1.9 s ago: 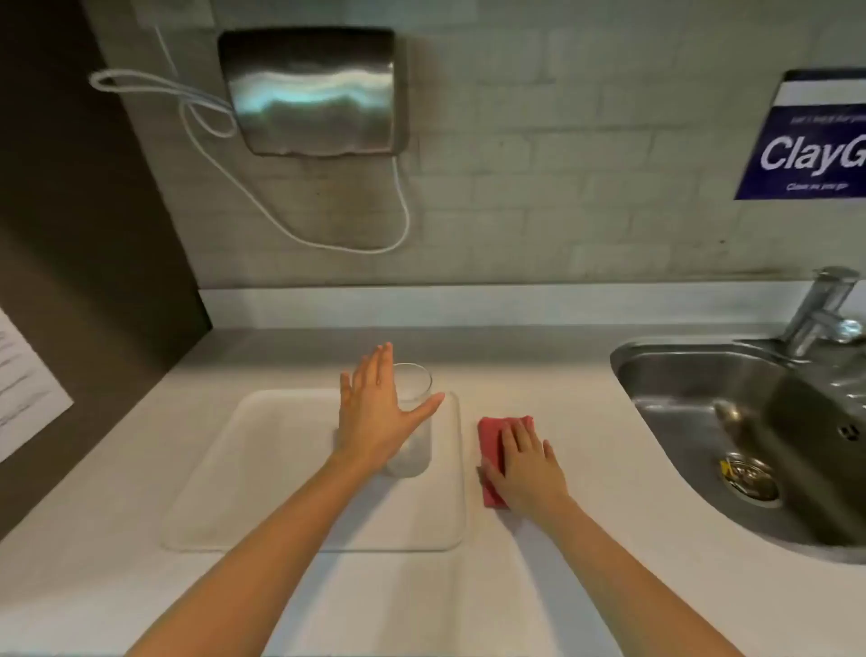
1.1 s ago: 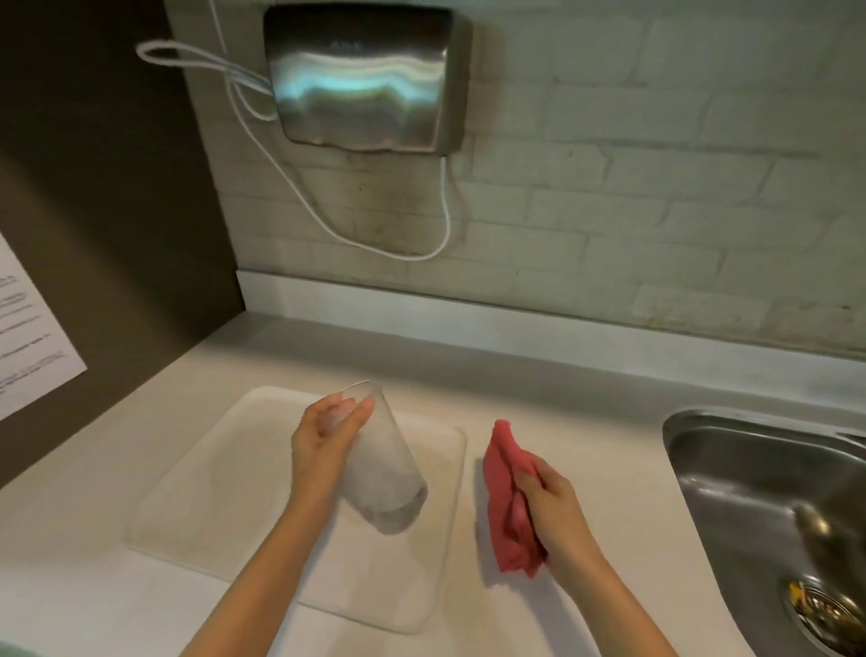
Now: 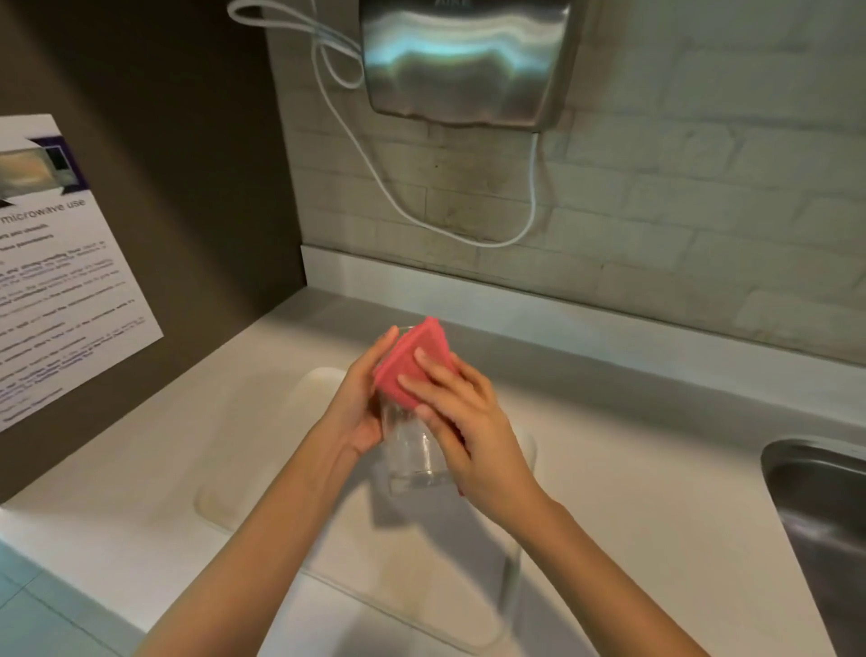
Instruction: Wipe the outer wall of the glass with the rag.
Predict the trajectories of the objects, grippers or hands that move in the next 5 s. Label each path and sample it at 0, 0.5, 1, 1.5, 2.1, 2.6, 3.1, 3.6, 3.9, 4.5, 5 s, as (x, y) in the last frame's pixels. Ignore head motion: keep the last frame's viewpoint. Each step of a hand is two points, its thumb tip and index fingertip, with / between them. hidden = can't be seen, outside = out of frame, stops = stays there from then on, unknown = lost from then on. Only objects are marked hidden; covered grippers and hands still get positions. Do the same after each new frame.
clear drinking glass: (413, 420) (428, 440) (433, 446) (420, 437) (419, 442) (413, 441) (402, 431) (396, 432) (407, 428) (420, 410) (410, 417)
red cloth rag: (418, 368) (435, 372) (442, 394) (427, 426) (417, 389) (423, 447) (430, 492) (426, 500) (488, 553) (445, 544) (466, 528)
left hand: (403, 332)/(438, 354) (424, 350)/(453, 365) (427, 361)/(454, 382) (412, 354)/(444, 377) (393, 355)/(440, 369) (393, 359)/(434, 375) (376, 354)/(415, 374) (364, 359)/(408, 374) (372, 346)/(419, 356) (383, 329)/(424, 338) (381, 376)/(410, 390)
right hand: (420, 403)/(405, 372) (433, 401)/(426, 361) (441, 427)/(429, 396) (442, 461)/(422, 434) (418, 418)/(408, 387) (430, 483)/(412, 453) (441, 526)/(419, 498) (435, 536)/(412, 513) (512, 477)/(457, 485) (435, 481)/(431, 456) (464, 482)/(454, 453)

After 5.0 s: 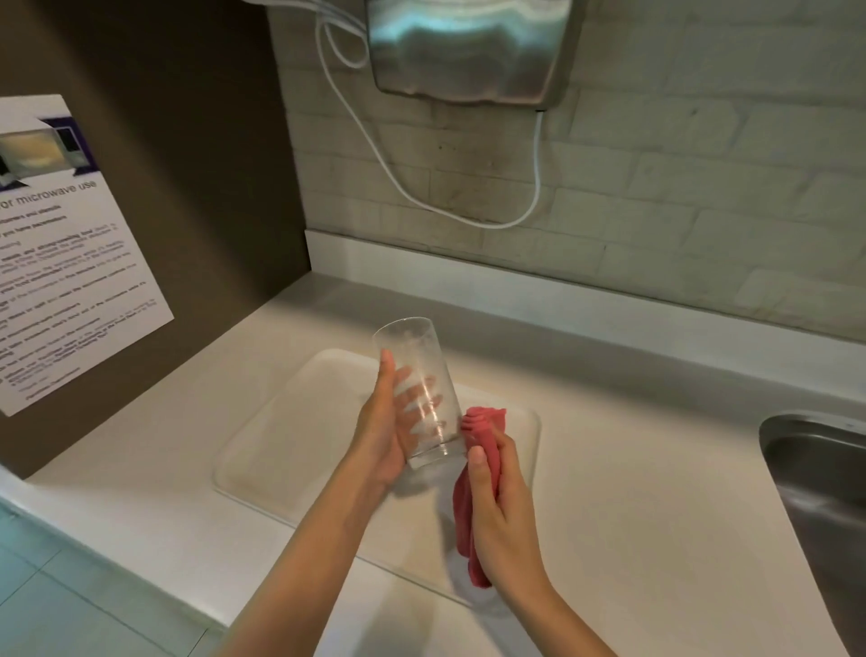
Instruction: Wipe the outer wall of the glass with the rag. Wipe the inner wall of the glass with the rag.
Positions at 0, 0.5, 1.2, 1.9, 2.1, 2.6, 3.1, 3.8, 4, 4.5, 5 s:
clear drinking glass: (419, 392) (436, 404) (415, 390) (428, 410) (430, 407) (421, 395) (423, 410) (430, 409) (409, 398) (427, 389) (443, 385)
red cloth rag: (476, 490) (464, 338) (415, 442) (445, 378) (422, 375) (423, 352) (453, 357) (433, 398) (466, 492) (452, 532) (466, 506)
left hand: (392, 351)/(418, 366) (403, 355)/(454, 382) (382, 347)/(432, 365) (397, 357)/(449, 381) (402, 354)/(451, 371) (392, 346)/(447, 364) (393, 361)/(454, 385) (401, 359)/(458, 381) (374, 354)/(434, 370) (380, 341)/(445, 350) (393, 338)/(427, 342)
right hand: (474, 447)/(464, 422) (455, 361)/(452, 346) (441, 461)/(404, 445) (467, 401)/(440, 375) (440, 402)/(416, 378) (434, 375)/(416, 352) (453, 370)/(439, 342) (439, 420)/(424, 395) (460, 486)/(440, 469) (460, 445)/(414, 457) (463, 437)/(470, 428)

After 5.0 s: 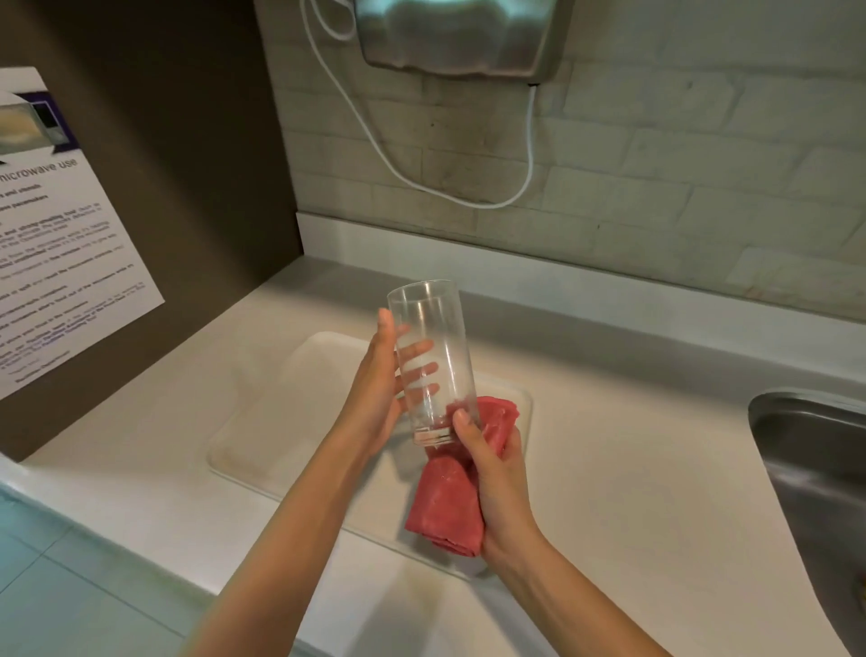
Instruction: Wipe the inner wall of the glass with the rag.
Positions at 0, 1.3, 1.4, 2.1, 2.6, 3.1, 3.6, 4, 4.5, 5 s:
clear drinking glass: (434, 363) (408, 361) (418, 368) (426, 378) (414, 368) (417, 367) (430, 378) (415, 355) (425, 355) (386, 345)
red cloth rag: (457, 481) (408, 409) (431, 404) (446, 378) (443, 414) (414, 389) (420, 353) (475, 437) (443, 487) (455, 445)
left hand: (384, 316)/(418, 322) (377, 318)/(421, 333) (386, 319)/(431, 339) (400, 326)/(444, 344) (383, 319)/(422, 333) (389, 316)/(432, 327) (419, 338)/(442, 349) (373, 306)/(425, 318) (379, 305)/(423, 320) (382, 297)/(376, 309)
right hand: (454, 413)/(462, 406) (431, 423)/(400, 411) (448, 416)/(417, 394) (445, 389)/(432, 362) (450, 425)/(429, 401) (433, 411)/(407, 391) (423, 377)/(407, 352) (477, 385)/(465, 371) (458, 401)/(435, 402) (469, 381)/(452, 374)

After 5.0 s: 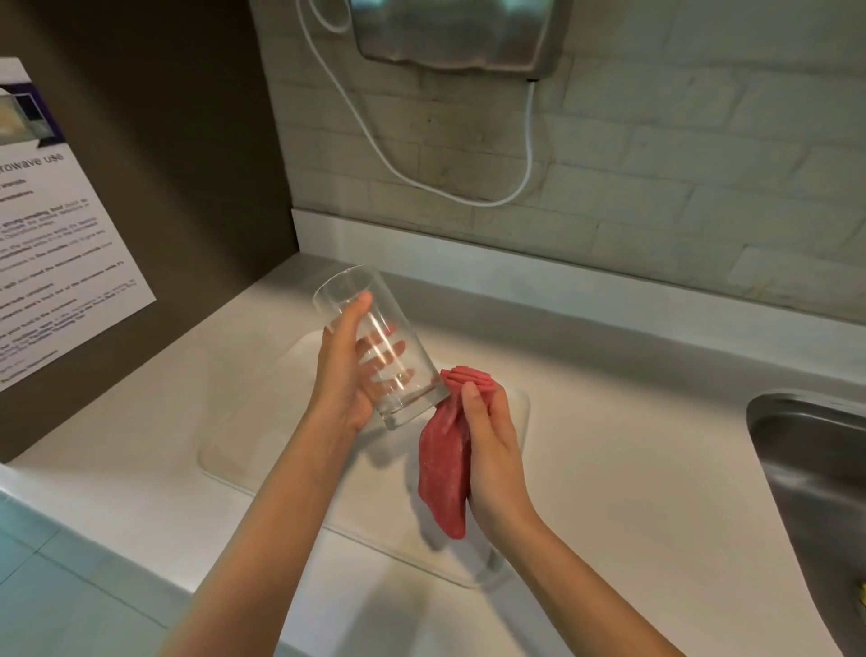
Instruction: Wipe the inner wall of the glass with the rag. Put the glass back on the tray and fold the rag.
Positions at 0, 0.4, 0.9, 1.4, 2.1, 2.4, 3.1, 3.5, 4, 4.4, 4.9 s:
clear drinking glass: (380, 345) (392, 356) (397, 347) (390, 356) (389, 342) (419, 362) (421, 400) (434, 405) stops
red cloth rag: (449, 450) (457, 446) (441, 318) (427, 334) (478, 425) (471, 373) (545, 467) (540, 470) (561, 405) (553, 442) (587, 525)
left hand: (376, 297)/(370, 309) (374, 305)/(395, 328) (366, 315)/(425, 319) (356, 315)/(423, 315) (375, 300)/(396, 306) (443, 328)/(410, 305) (455, 390)/(416, 347) (469, 420)/(427, 357) (580, 418)/(570, 381) (553, 411)/(563, 394) (588, 470)/(584, 444)
right hand: (464, 384)/(447, 376) (479, 389)/(477, 387) (445, 344)/(439, 310) (438, 359)/(430, 326) (468, 372)/(451, 357) (462, 344)/(450, 325) (560, 409)/(523, 398) (555, 411)/(519, 402) (584, 391)/(546, 378) (564, 412)/(588, 366) (605, 478)/(616, 470)

